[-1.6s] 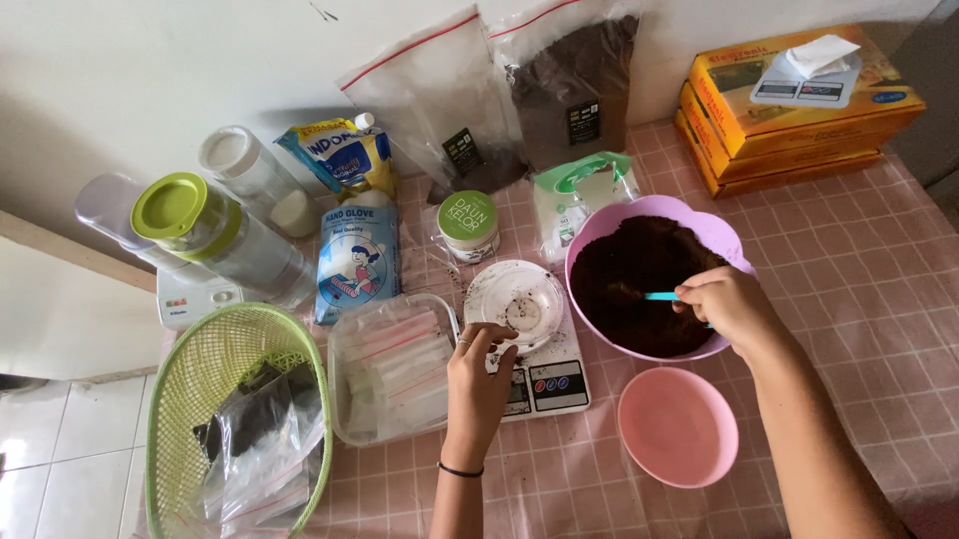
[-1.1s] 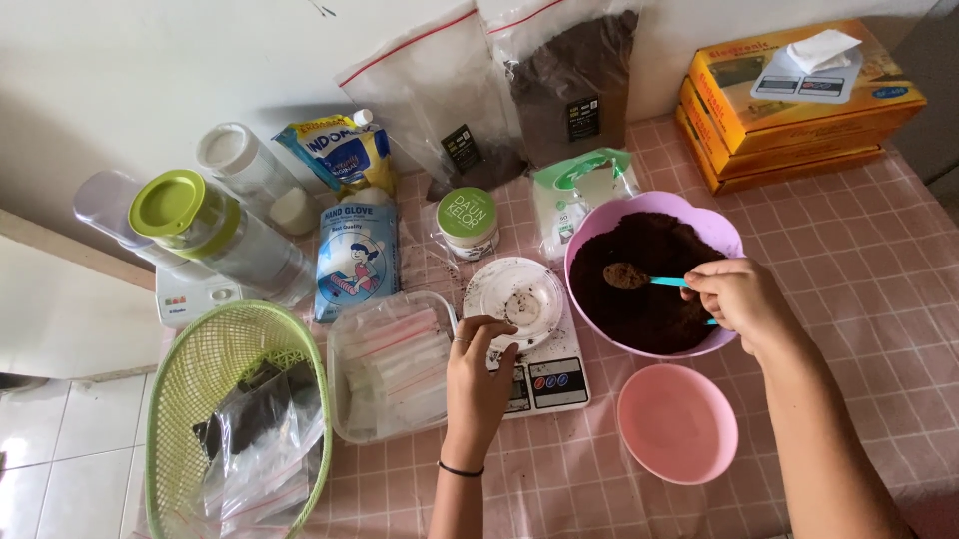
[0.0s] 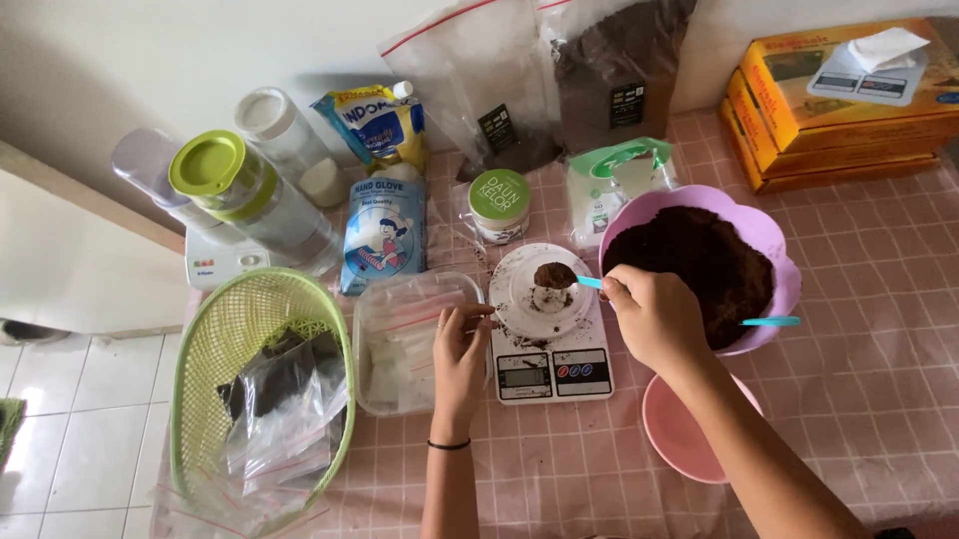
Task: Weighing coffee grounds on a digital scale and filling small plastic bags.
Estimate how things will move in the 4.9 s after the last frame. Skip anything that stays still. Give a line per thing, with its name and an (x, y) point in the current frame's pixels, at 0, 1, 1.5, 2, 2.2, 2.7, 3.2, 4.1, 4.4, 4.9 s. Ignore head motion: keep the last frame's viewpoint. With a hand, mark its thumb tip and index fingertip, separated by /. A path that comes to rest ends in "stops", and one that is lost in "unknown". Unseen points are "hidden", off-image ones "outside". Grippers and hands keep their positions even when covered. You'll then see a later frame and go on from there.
teal plastic spoon: (587, 281) (658, 251) (677, 276) (673, 278) (682, 274) (691, 273) (692, 271) (592, 283) (591, 279) (584, 277)
right hand: (607, 285)/(606, 297) (683, 265)/(668, 271) (691, 281)/(688, 291) (694, 276)/(691, 299) (705, 272)/(698, 293) (711, 274)/(706, 287) (714, 271)/(709, 288) (612, 286)/(611, 304) (610, 285)/(611, 301) (605, 291)/(608, 301)

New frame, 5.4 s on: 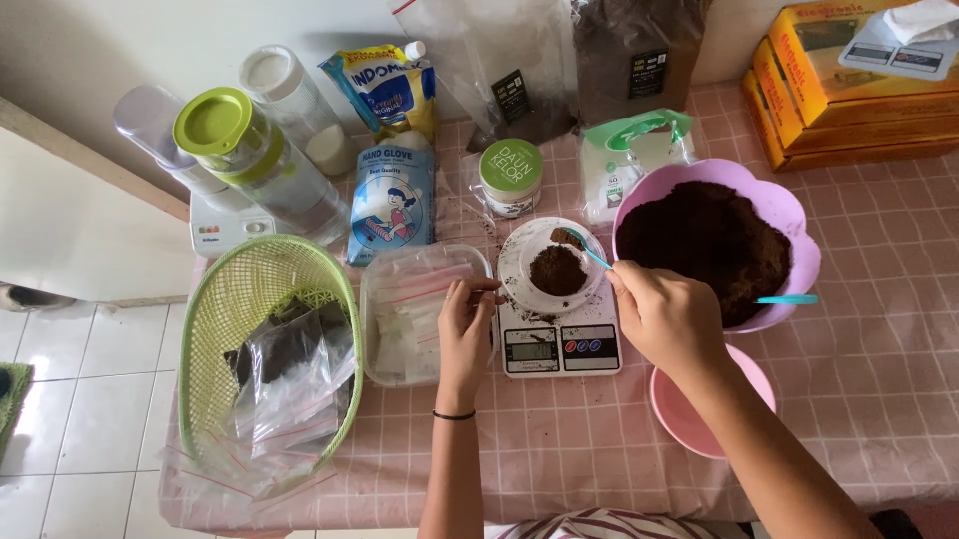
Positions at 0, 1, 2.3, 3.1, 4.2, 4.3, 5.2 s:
teal plastic spoon: (595, 256) (575, 284) (596, 279) (697, 277) (669, 285) stops
left hand: (485, 293)/(497, 285) (506, 301)/(511, 268) (496, 295)/(509, 277) (500, 301)/(514, 284) (447, 320)/(446, 324) (444, 310)/(447, 320) (391, 309)/(417, 292)
right hand: (616, 277)/(614, 279) (588, 292)/(593, 305) (618, 291)/(602, 302) (703, 287)/(702, 290) (567, 334)/(564, 327) (567, 334)/(564, 329) (527, 352)/(512, 351)

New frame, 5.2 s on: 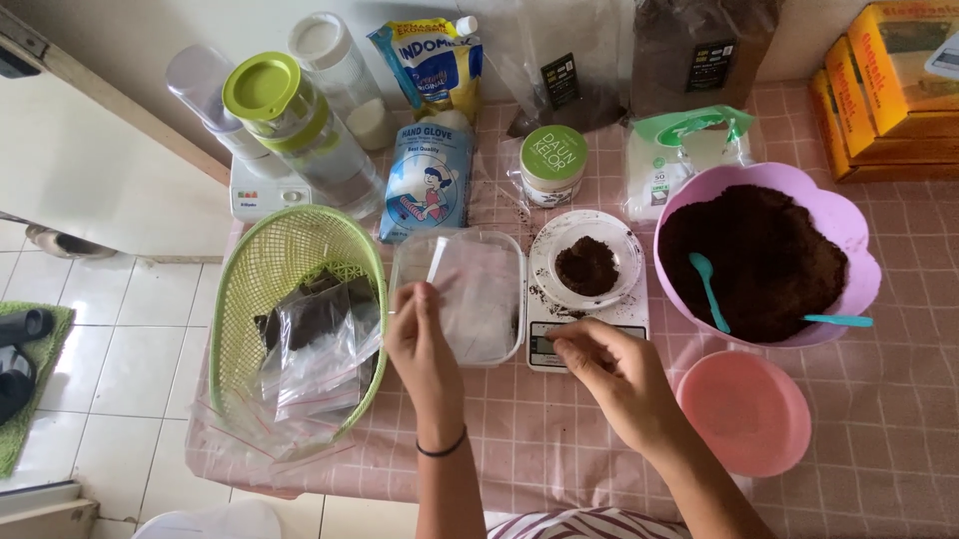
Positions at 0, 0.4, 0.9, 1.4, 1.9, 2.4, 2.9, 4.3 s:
small clear zip bag: (447, 273) (570, 304) (613, 339) (621, 369) (626, 389) (635, 404) (638, 375) (593, 361)
left hand: (425, 291)/(451, 276) (534, 309)/(552, 339) (592, 333)/(613, 326) (608, 357)/(619, 332) (622, 377)/(619, 326) (625, 399)/(630, 339) (633, 388)/(593, 301) (633, 389)/(590, 300)
right hand: (558, 348)/(542, 345) (581, 335)/(573, 330) (613, 337)/(614, 343) (625, 356)/(617, 361) (634, 368)/(630, 389) (636, 384)/(628, 410) (641, 378)/(643, 360) (624, 378)/(615, 377)

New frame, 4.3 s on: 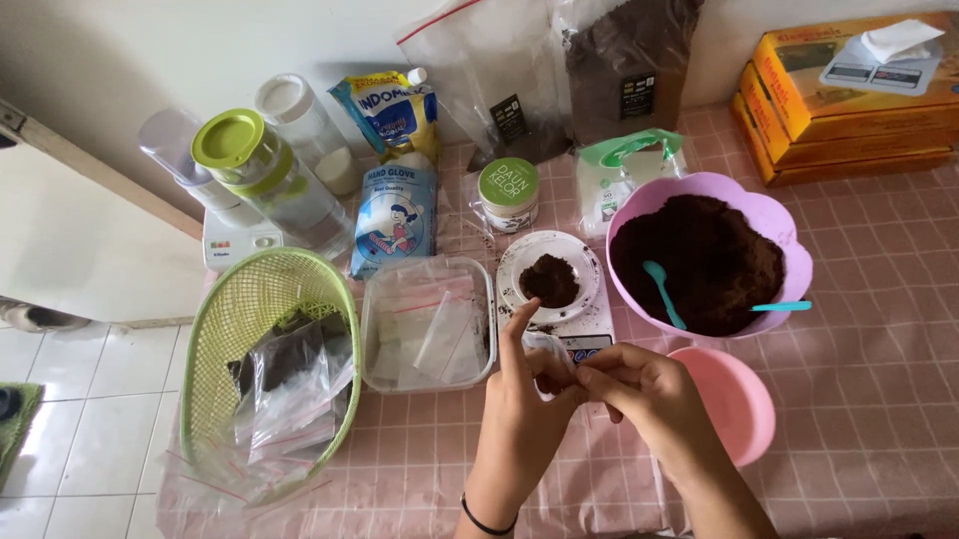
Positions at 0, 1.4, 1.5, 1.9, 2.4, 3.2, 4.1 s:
small clear zip bag: (551, 362) (565, 345) (566, 345) (577, 349) (579, 349) (580, 356) (599, 355)
left hand: (590, 384)/(539, 303) (592, 376)/(546, 314) (595, 377)/(546, 314) (604, 378)/(559, 323) (600, 379)/(562, 319) (609, 389)/(564, 323) (603, 373)/(591, 382)
right hand: (583, 377)/(575, 377) (601, 371)/(592, 362) (600, 373)/(593, 360) (600, 373)/(595, 367) (599, 377)/(594, 374) (600, 385)/(593, 376) (589, 386)/(605, 419)

